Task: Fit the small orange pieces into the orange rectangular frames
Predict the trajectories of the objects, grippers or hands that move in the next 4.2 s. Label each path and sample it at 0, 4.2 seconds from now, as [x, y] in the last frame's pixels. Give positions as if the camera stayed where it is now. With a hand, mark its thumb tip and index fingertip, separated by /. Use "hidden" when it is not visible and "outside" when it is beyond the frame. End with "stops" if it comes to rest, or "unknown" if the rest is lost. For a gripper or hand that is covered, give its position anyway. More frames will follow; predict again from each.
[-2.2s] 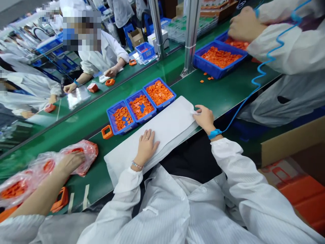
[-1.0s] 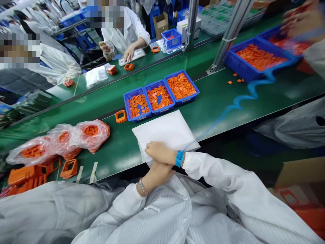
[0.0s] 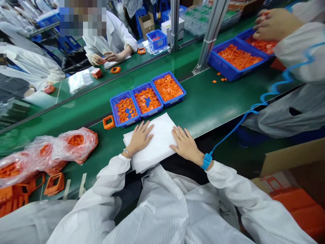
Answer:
left hand: [153, 136]/[154, 126] [272, 190]/[273, 194]
right hand: [170, 145]/[172, 131] [305, 200]/[309, 205]

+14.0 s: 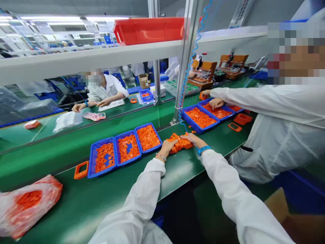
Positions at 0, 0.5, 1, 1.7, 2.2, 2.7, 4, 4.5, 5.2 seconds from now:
left hand: [176, 138]/[175, 139] [181, 141]/[177, 142] [176, 136]/[173, 138] [176, 134]/[170, 136] [166, 133]/[163, 133] [141, 145]/[143, 141] [131, 185]/[135, 182] [128, 168]/[130, 169] [123, 167]/[124, 168]

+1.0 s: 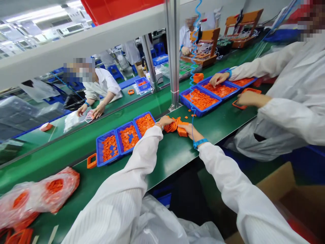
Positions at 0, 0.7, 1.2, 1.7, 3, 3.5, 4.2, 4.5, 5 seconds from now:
orange rectangular frame: hidden hidden hidden hidden hidden [130, 152] [125, 153] stops
left hand: [174, 122]/[172, 124] [174, 120]/[168, 122] [164, 120]/[162, 121] [138, 134]/[140, 131] [134, 170]/[138, 168] [129, 157]/[133, 157] [124, 156]/[127, 157] stops

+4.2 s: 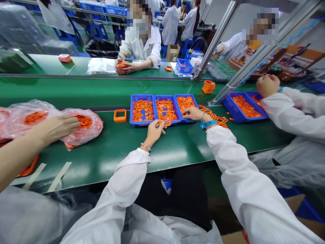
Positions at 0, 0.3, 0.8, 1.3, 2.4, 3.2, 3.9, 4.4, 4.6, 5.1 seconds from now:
orange rectangular frame: [165, 119] [164, 119] [164, 119] [164, 118] [157, 113] [151, 113] [151, 112] [155, 112] [154, 111] [169, 105]
small orange piece: hidden hidden [183, 113] [185, 109] [158, 119] hidden hidden hidden hidden hidden
small orange piece: hidden hidden hidden hidden hidden hidden [164, 114] [153, 118] hidden hidden
left hand: [166, 122]/[163, 124] [166, 122]/[163, 124] [166, 121]/[163, 124] [165, 121]/[163, 124] [156, 116]/[155, 119] [155, 118]/[150, 118] [155, 118]/[151, 117] [153, 115]/[154, 115] [152, 115]/[153, 116] [149, 115]/[149, 112]
right hand: [183, 118]/[182, 117] [183, 118]/[183, 116] [182, 114]/[186, 112] [183, 110]/[185, 111] [158, 117]/[160, 115] [169, 119]/[167, 119] [165, 115]/[162, 116] [155, 118]/[153, 120] [153, 117]/[154, 112] [165, 108]/[167, 109]

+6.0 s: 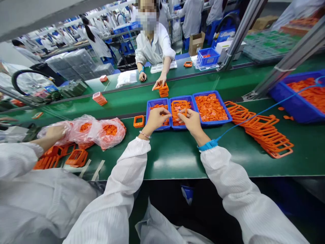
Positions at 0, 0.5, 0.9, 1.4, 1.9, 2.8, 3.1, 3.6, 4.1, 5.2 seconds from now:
orange rectangular frame: [180, 110] [179, 110] [179, 108] [176, 110] [174, 112] stops
left hand: [171, 115]/[170, 116] [174, 113]/[174, 115] [174, 114]/[172, 110] [176, 114]/[172, 116] [174, 115]/[170, 118] stops
right hand: [176, 113]/[180, 113] [177, 113]/[178, 113] [176, 113]/[177, 114] [176, 113]/[176, 114] [175, 114]/[176, 117] stops

